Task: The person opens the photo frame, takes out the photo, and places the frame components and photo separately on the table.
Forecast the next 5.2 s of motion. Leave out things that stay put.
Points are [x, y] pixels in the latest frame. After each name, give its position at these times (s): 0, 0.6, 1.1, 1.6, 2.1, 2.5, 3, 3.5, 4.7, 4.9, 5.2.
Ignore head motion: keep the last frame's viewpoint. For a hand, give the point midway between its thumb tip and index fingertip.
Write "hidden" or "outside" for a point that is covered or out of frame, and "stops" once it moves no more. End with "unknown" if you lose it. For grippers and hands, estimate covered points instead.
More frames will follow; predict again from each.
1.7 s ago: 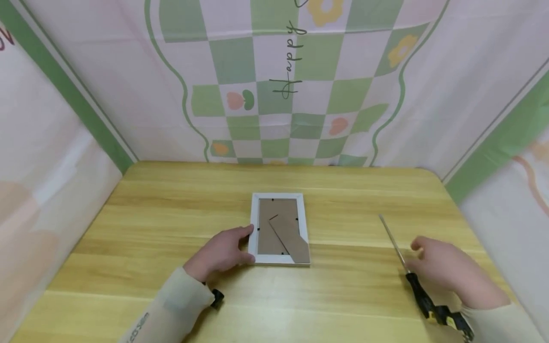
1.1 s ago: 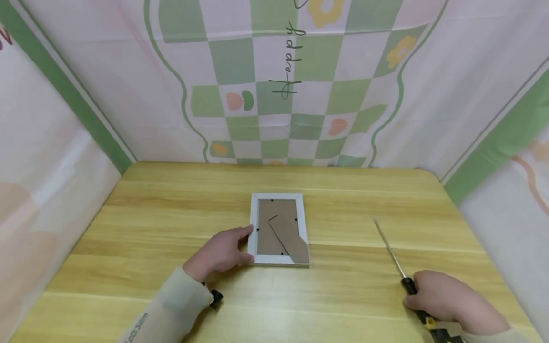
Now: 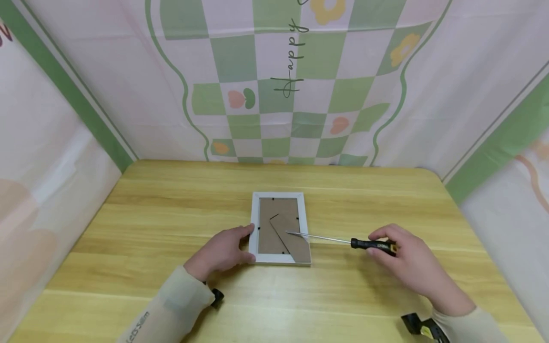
black and yellow screwdriver: [351, 243] [327, 223] [321, 222] [315, 223] [313, 218] [310, 215] [304, 211] [301, 209] [296, 205] stops
right hand: [379, 244] [362, 217] [355, 217] [349, 217] [349, 206] [340, 201] [329, 195] [325, 194] [319, 186] stops

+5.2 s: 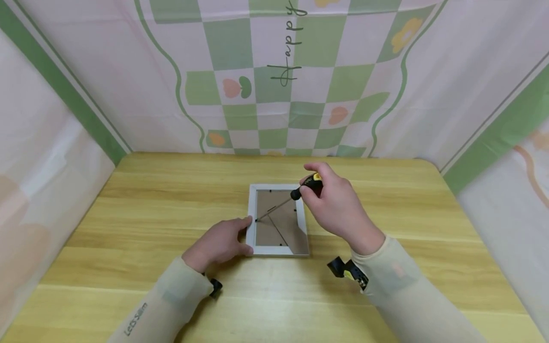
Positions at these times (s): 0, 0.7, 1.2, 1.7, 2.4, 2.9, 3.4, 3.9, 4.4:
black and yellow screwdriver: [292, 197] [290, 197] [287, 196] [286, 196] [284, 195] [282, 195] [280, 195] [282, 194] [295, 196]
right hand: [314, 176] [311, 174] [308, 172] [307, 172] [305, 170] [301, 169] [298, 169] [301, 171] [318, 176]

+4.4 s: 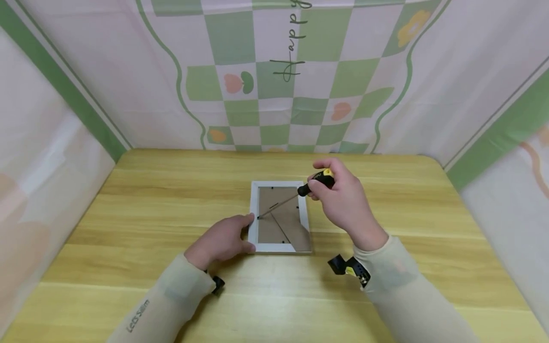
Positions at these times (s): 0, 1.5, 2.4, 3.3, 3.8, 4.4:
black and yellow screwdriver: [298, 193] [282, 189] [276, 188] [268, 188] [263, 188] [261, 187]
right hand: [322, 173] [298, 168] [289, 165] [279, 166] [272, 166] [269, 167]

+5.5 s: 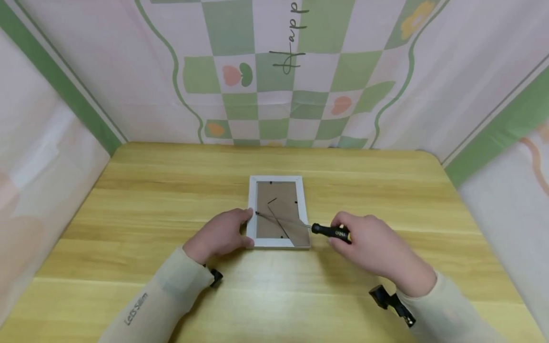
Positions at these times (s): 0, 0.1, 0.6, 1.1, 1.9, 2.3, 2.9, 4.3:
black and yellow screwdriver: [311, 227] [313, 233] [316, 247] [345, 244] [388, 235] stops
left hand: [264, 226] [265, 225] [265, 225] [265, 225] [265, 225] [264, 226] [265, 226] [264, 210]
right hand: [340, 236] [341, 244] [347, 264] [369, 268] [407, 260] unknown

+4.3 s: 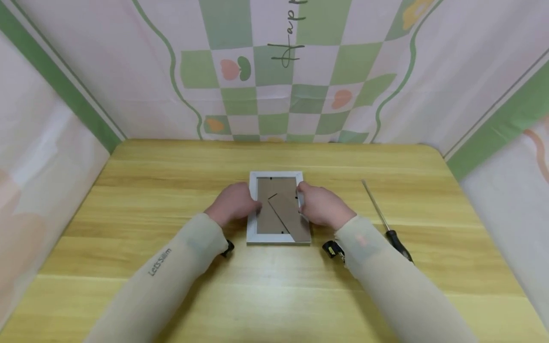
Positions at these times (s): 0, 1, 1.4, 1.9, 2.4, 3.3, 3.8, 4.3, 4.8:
white photo frame: [277, 207] [277, 207] [278, 206] [278, 206] [278, 207] [277, 205] [281, 210] [284, 213] [287, 214]
left hand: [264, 206] [266, 209] [266, 209] [265, 209] [264, 208] [264, 194] [264, 211] [263, 220] [266, 212]
right hand: [311, 200] [311, 200] [311, 200] [310, 201] [309, 200] [309, 198] [316, 201] [310, 231] [319, 227]

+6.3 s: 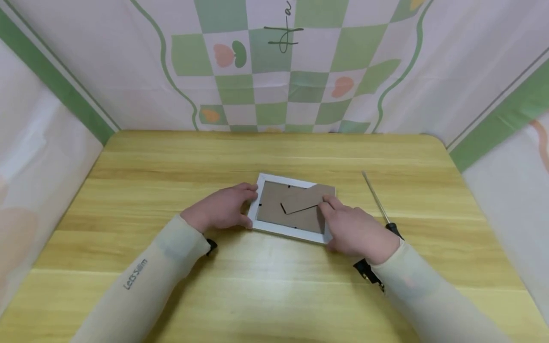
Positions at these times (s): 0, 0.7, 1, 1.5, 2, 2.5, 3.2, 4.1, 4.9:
black and yellow screwdriver: [389, 222] [389, 222] [389, 222] [390, 222] [386, 214] [377, 198] [393, 189] [340, 203] [325, 202]
right hand: [335, 226] [345, 219] [386, 222] [415, 253] [415, 242] [412, 208] [438, 190] [375, 200] [362, 197]

